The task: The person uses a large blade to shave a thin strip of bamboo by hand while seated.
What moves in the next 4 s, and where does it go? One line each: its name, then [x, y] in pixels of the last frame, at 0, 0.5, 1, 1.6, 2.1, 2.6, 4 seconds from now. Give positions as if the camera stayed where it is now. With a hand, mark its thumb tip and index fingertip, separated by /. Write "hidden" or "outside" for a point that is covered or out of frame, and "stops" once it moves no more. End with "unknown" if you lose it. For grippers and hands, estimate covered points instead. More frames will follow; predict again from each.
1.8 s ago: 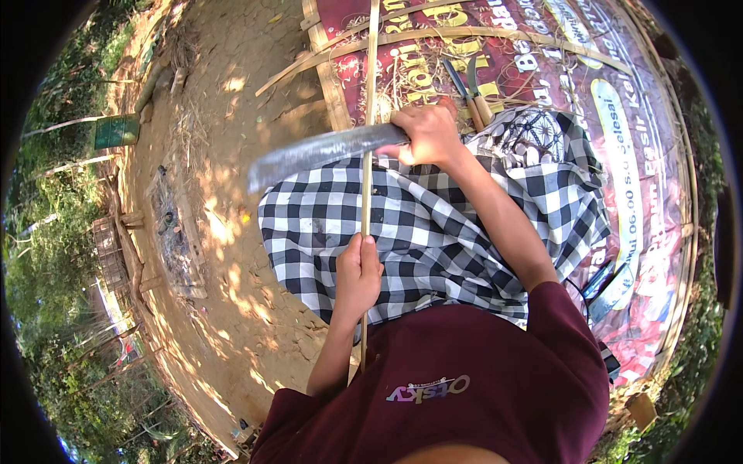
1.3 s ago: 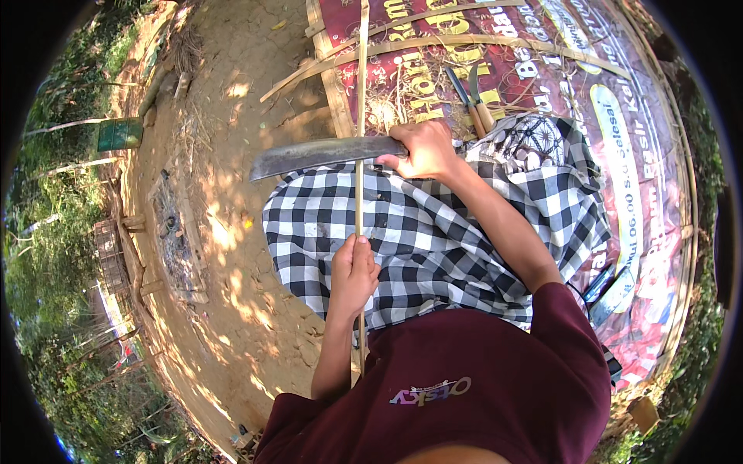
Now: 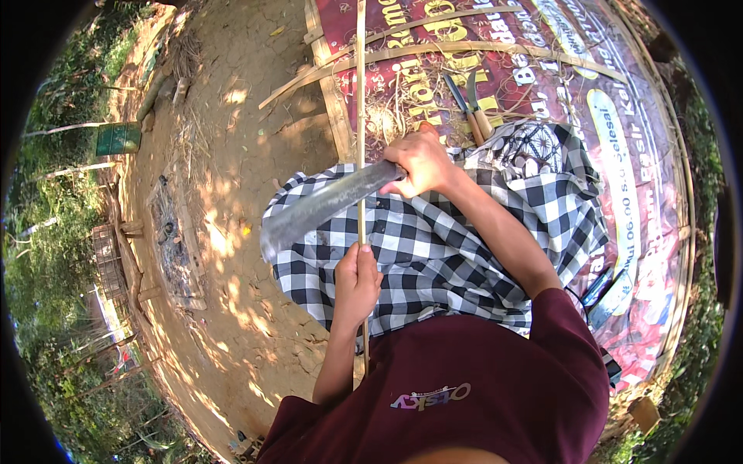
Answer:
large steel machete: [346, 191] [363, 209] [361, 112] [363, 185] [380, 166] [383, 74] [407, 120]
long thin bamboo strip: [361, 180] [372, 177] [366, 178] [367, 165] [381, 182] [376, 174] [397, 196]
left hand: [367, 244]/[370, 266] [373, 248]/[375, 270] [372, 246]/[374, 266] [375, 245]/[376, 265] [383, 260]/[386, 277] [386, 260]/[387, 276] [399, 272]/[401, 288]
right hand: [378, 194]/[394, 163] [395, 194]/[403, 159] [387, 147]/[408, 140] [389, 183]/[403, 156] [399, 164]/[413, 135] [409, 104]/[425, 110] [424, 114]/[442, 90]

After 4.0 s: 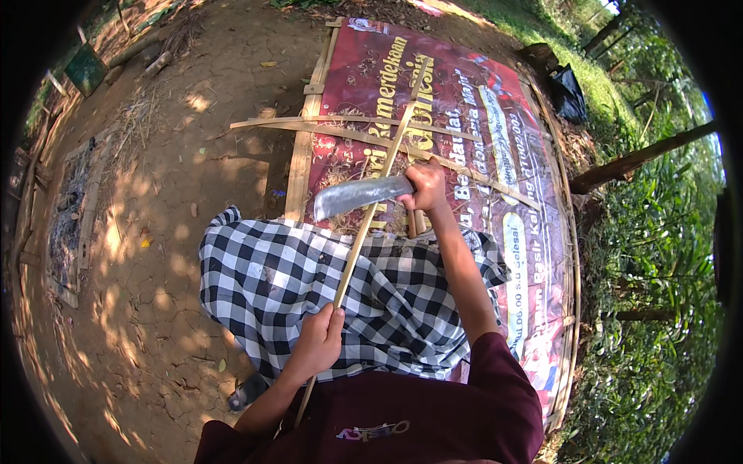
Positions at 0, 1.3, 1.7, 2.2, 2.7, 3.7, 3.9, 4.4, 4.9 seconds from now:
large steel machete: [374, 190] [328, 214] [311, 258] [308, 246] [302, 266] [311, 242] [330, 210] [320, 240] [310, 262]
long thin bamboo strip: [356, 246] [322, 252] [303, 239] [329, 238] [327, 245] [323, 227] [327, 238] [337, 238] [337, 236]
left hand: [341, 311]/[338, 327] [314, 299]/[312, 290] [299, 288]/[296, 279] [317, 294]/[314, 279] [318, 294]/[318, 290] [314, 255]/[316, 250] [319, 273]/[319, 269] [320, 281]/[321, 277] [315, 288]/[317, 280]
right hand: [391, 191]/[409, 178] [356, 238]/[369, 233] [336, 273]/[357, 259] [335, 263]/[354, 250] [330, 277]/[349, 257] [331, 261]/[357, 249] [349, 231]/[370, 235] [340, 253]/[363, 244] [343, 246]/[366, 243]

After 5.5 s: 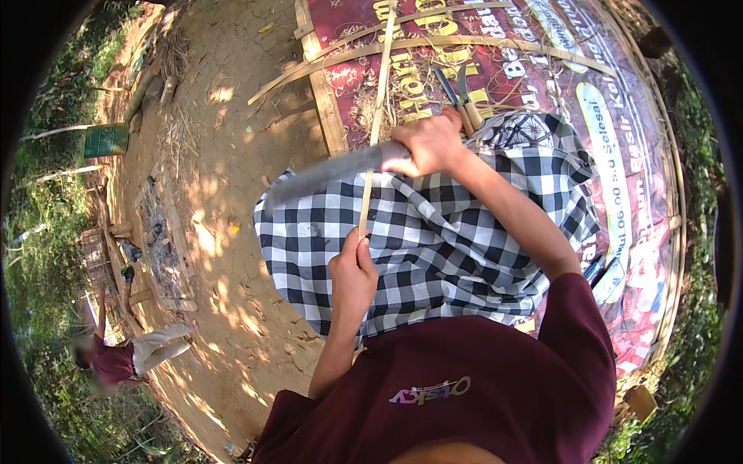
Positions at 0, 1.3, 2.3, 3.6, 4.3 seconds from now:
large steel machete: [358, 164] [329, 189] [351, 141] [328, 67] [340, 139]
long thin bamboo strip: [368, 183] [362, 170] [373, 186] [337, 154] [356, 149]
left hand: [363, 240]/[365, 230] [362, 219]/[372, 220] [368, 230]/[372, 251] [334, 221]/[335, 235] [349, 243]/[350, 254]
right hand: [382, 168]/[404, 145] [362, 204]/[370, 184] [377, 158]/[400, 139] [368, 95]/[393, 78] [366, 134]/[386, 98]

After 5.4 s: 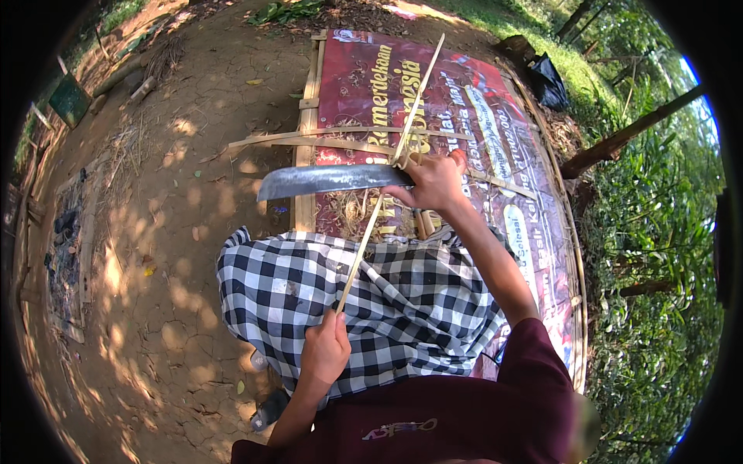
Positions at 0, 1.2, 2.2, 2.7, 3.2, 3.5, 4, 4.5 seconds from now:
large steel machete: [358, 176] [405, 125] [361, 178] [346, 200] [324, 255] [327, 267] [325, 264] [322, 291]
long thin bamboo strip: [374, 217] [368, 231] [303, 246] [292, 248] [327, 259] [333, 251] [335, 258] [335, 266]
left hand: [342, 315]/[339, 325] [335, 343]/[329, 356] [301, 300]/[311, 308] [297, 281]/[302, 288] [325, 282]/[327, 278] [330, 282]/[337, 287] [333, 284]/[335, 275] [335, 299]/[343, 307]
right hand: [381, 192]/[405, 167] [424, 148]/[438, 148] [376, 213]/[375, 222] [364, 228]/[368, 236] [355, 272]/[365, 261] [353, 278]/[371, 258] [351, 278]/[370, 260] [347, 300]/[362, 276]

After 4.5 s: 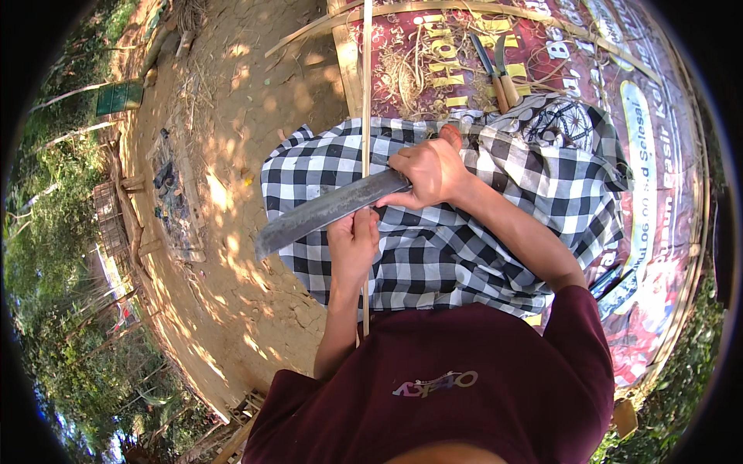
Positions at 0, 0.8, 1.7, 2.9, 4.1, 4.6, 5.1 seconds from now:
large steel machete: [354, 196] [354, 185] [361, 158] [368, 152] [365, 152] [358, 195] [351, 203]
long thin bamboo strip: [366, 165] [375, 156] [367, 154] [381, 162] [379, 166] [378, 162] [368, 161]
left hand: [366, 206]/[380, 213] [371, 201]/[374, 193] [362, 213]/[363, 204] [372, 231]/[370, 219] [369, 243]/[366, 234] [371, 208]/[382, 212] [368, 198]/[373, 204]
right hand: [384, 204]/[408, 170] [381, 195]/[417, 163] [387, 173]/[421, 146] [396, 164]/[432, 141] [386, 167]/[418, 148] [381, 203]/[412, 177] [380, 208]/[403, 175]

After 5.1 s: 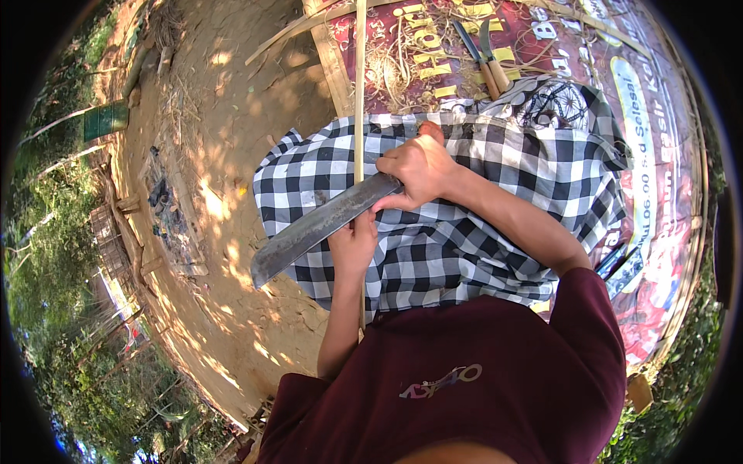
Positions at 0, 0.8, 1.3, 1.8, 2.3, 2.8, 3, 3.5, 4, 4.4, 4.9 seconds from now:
large steel machete: [346, 206] [347, 170] [348, 115] [343, 174] [344, 208] [349, 197] [344, 143] [344, 121] [343, 108] [372, 70] [370, 77]
long thin bamboo strip: [359, 162] [336, 158] [361, 170] [343, 172] [359, 168] [363, 167] [358, 172] [361, 176] [368, 181] [361, 185] [340, 192]
left hand: [362, 200]/[368, 206] [337, 192]/[352, 202] [361, 209]/[374, 218] [345, 200]/[358, 209] [362, 202]/[369, 209] [369, 204]/[377, 207] [362, 213]/[372, 219] [368, 223]/[372, 229] [373, 236]/[373, 243] [365, 243]/[366, 239] [347, 236]/[350, 222]
right hand: [376, 209]/[396, 173] [380, 175]/[399, 138] [390, 136]/[408, 127] [377, 184]/[397, 149] [376, 200]/[398, 163] [379, 195]/[399, 158] [381, 158]/[410, 143] [382, 138]/[409, 125] [380, 126]/[404, 120] [394, 84]/[432, 91] [391, 94]/[427, 100]

